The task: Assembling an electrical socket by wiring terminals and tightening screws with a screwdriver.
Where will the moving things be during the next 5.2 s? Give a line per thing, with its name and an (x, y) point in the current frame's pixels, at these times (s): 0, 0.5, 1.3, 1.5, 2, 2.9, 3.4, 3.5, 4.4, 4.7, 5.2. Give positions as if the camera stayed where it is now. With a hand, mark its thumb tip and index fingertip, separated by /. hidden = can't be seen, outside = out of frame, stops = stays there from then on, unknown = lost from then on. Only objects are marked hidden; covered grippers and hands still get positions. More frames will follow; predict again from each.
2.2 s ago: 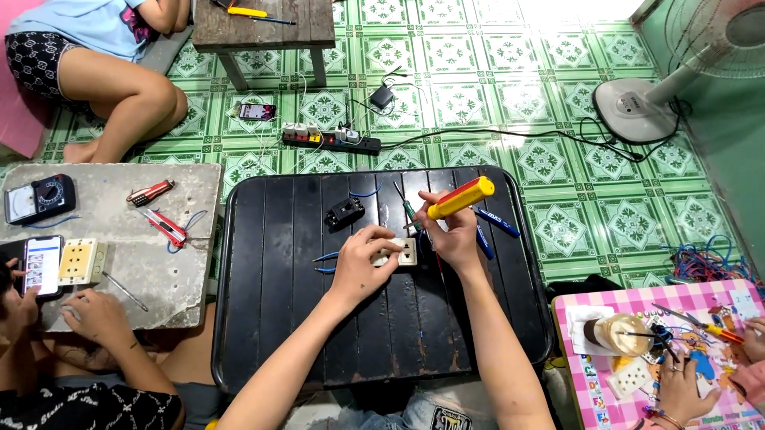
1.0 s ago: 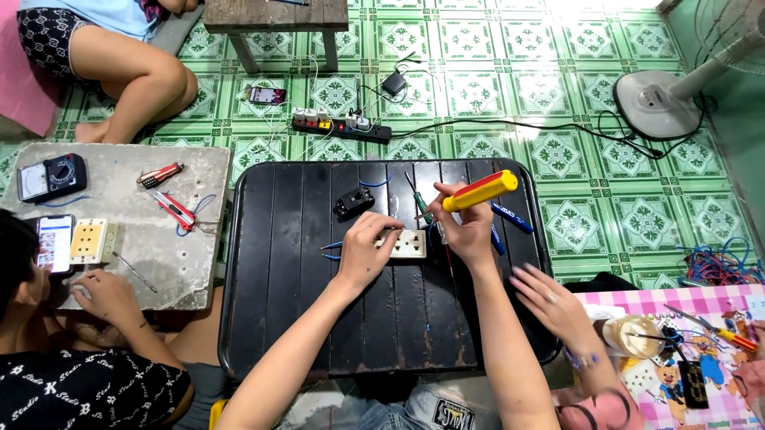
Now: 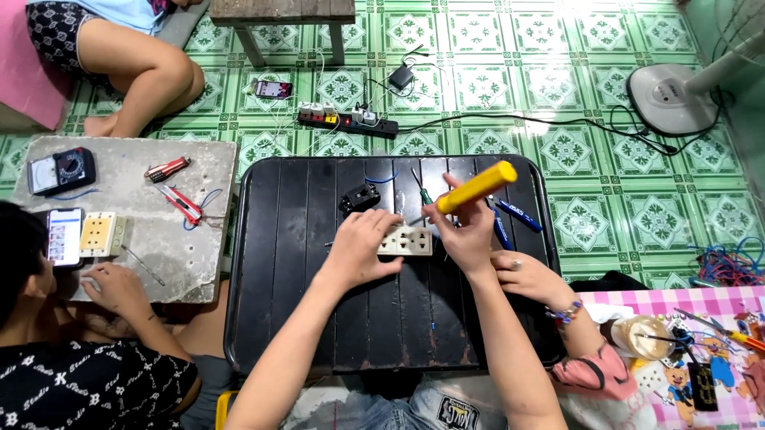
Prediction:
yellow and red screwdriver: (464, 196) (432, 207) (412, 220) (409, 220) (417, 213) (416, 214) (411, 211) (412, 211) (416, 214) (412, 214) (400, 225)
right hand: (427, 209)/(442, 180) (407, 226)/(420, 197) (401, 231)/(404, 223) (389, 236)/(396, 220) (400, 230)/(399, 215) (397, 234)/(410, 208) (395, 232)/(401, 207) (393, 235)/(403, 208) (402, 233)/(410, 204) (399, 234)/(409, 210) (394, 239)/(396, 222)

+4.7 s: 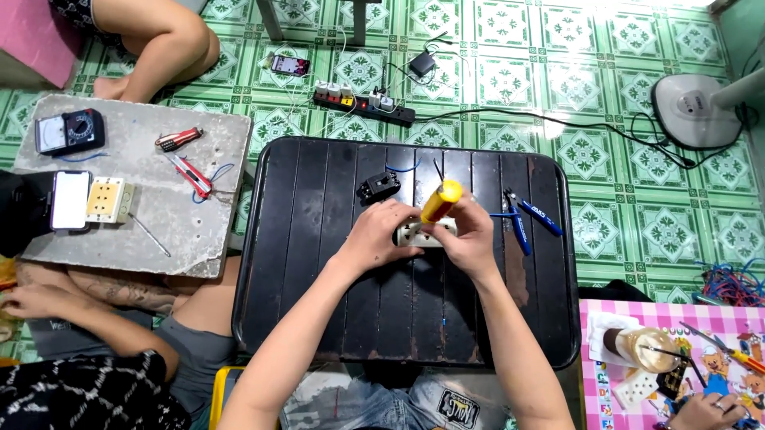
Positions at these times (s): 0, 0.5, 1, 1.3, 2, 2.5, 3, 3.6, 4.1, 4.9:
yellow and red screwdriver: (438, 207) (425, 218) (433, 209) (438, 210) (440, 206) (446, 206) (438, 213) (437, 210) (448, 213) (454, 200)
right hand: (422, 227)/(435, 203) (418, 231)/(422, 214) (415, 230)/(423, 198) (421, 227)/(431, 195) (418, 227)/(429, 201) (422, 225)/(433, 196) (417, 228)/(422, 213) (418, 224)/(422, 204) (423, 226)/(426, 216) (425, 221)/(431, 198)

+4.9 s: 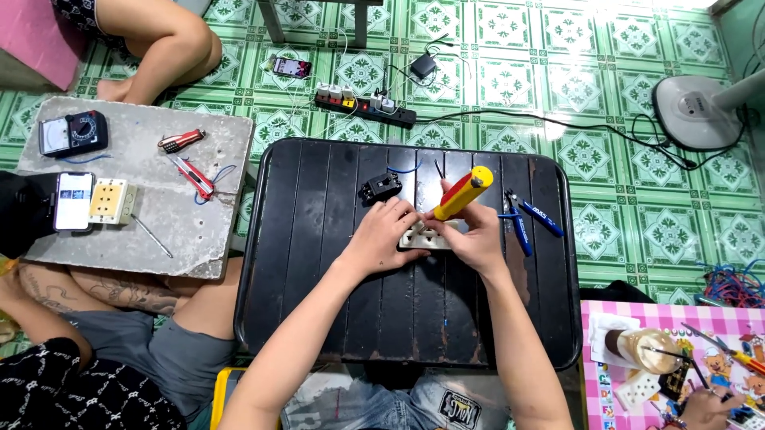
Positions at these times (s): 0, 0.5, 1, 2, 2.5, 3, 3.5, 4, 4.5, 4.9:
yellow and red screwdriver: (454, 201) (437, 204) (450, 198) (438, 223) (434, 217) (446, 204) (477, 194) (509, 187) (508, 192) (504, 193)
white socket cover: (424, 236) (424, 236) (425, 237) (422, 238) (424, 236) (427, 235) (430, 235) (441, 233) (441, 233) (433, 234)
left hand: (428, 255)/(421, 222) (423, 254)/(419, 222) (425, 256)/(425, 218) (425, 254)/(424, 218) (423, 255)/(419, 223) (426, 243)/(421, 225) (420, 233)/(419, 233) (446, 251)/(437, 247) (448, 255)/(440, 246) (432, 259)/(427, 212)
right hand: (425, 222)/(432, 199) (427, 224)/(431, 205) (428, 221)/(437, 202) (423, 231)/(431, 199) (422, 228)/(424, 214) (428, 223)/(432, 206) (446, 211)/(454, 194) (465, 200)/(479, 178) (464, 200)/(478, 181) (461, 200)/(473, 185)

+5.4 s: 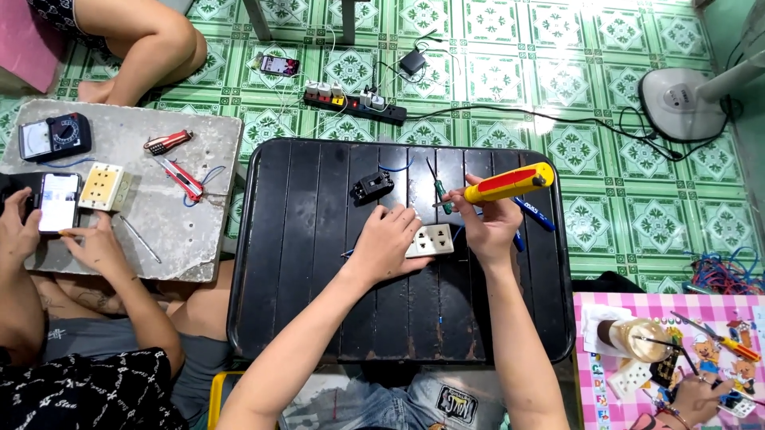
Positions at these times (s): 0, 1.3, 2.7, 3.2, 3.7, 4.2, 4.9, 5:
white socket cover: (428, 240) (432, 242) (427, 245) (406, 226) (405, 213) (417, 221) stops
black socket base with blue wires: hidden hidden hidden (415, 254) (419, 251) (425, 246) (402, 214) (400, 213)
left hand: (429, 260)/(416, 227) (438, 262)/(420, 229) (443, 265)/(426, 224) (416, 227)/(413, 217) (428, 265)/(424, 236) (436, 265)/(427, 232) (409, 225)/(397, 196) (407, 223)/(390, 188)
right hand: (451, 198)/(462, 182) (452, 196)/(462, 177) (455, 194)/(465, 177) (455, 195)/(466, 179) (459, 195)/(471, 171) (483, 186)/(484, 163) (520, 186)/(499, 180) (519, 189)/(494, 186)

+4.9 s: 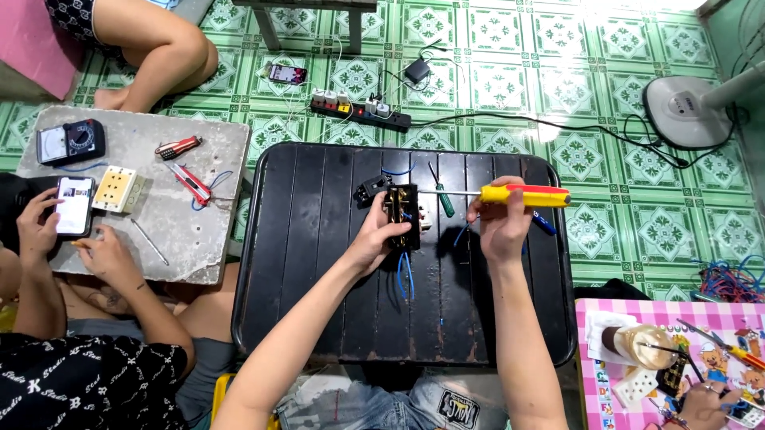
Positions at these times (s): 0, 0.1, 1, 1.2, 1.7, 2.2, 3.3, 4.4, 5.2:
yellow and red screwdriver: (496, 195) (492, 197) (478, 194) (478, 191) (472, 196) (471, 196) (466, 205) (462, 207) (460, 210)
black socket base with blue wires: (403, 216) (401, 215) (391, 204) (393, 205) (390, 205) (388, 206) (386, 201) (382, 211) (379, 210)
left hand: (409, 226)/(398, 198) (408, 225)/(392, 191) (403, 211)/(386, 182) (401, 213)/(384, 184) (401, 213)/(383, 184) (401, 213)/(386, 184) (399, 210)/(383, 171) (405, 216)/(391, 186) (405, 219)/(388, 189)
right hand: (517, 188)/(497, 183) (516, 191)/(492, 188) (468, 191)/(515, 156) (476, 185)/(545, 157) (520, 182)/(523, 169) (521, 185)/(526, 165) (503, 190)/(518, 162) (490, 186)/(495, 167) (483, 190)/(497, 162)

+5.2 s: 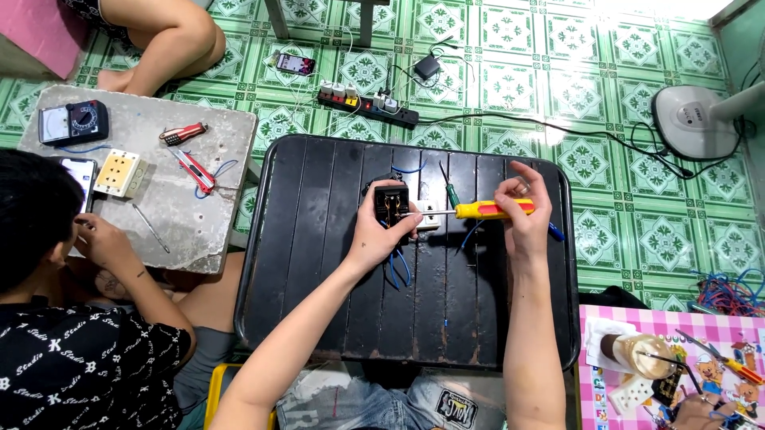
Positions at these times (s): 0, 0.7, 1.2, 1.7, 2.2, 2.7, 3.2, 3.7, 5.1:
right hand: (498, 192)/(514, 164) (506, 187)/(503, 171) (501, 189)/(499, 176) (501, 190)/(501, 174) (498, 195)/(504, 169) (494, 196)/(506, 168) (497, 195)/(501, 170) (502, 187)/(496, 175) (510, 181)/(515, 170)

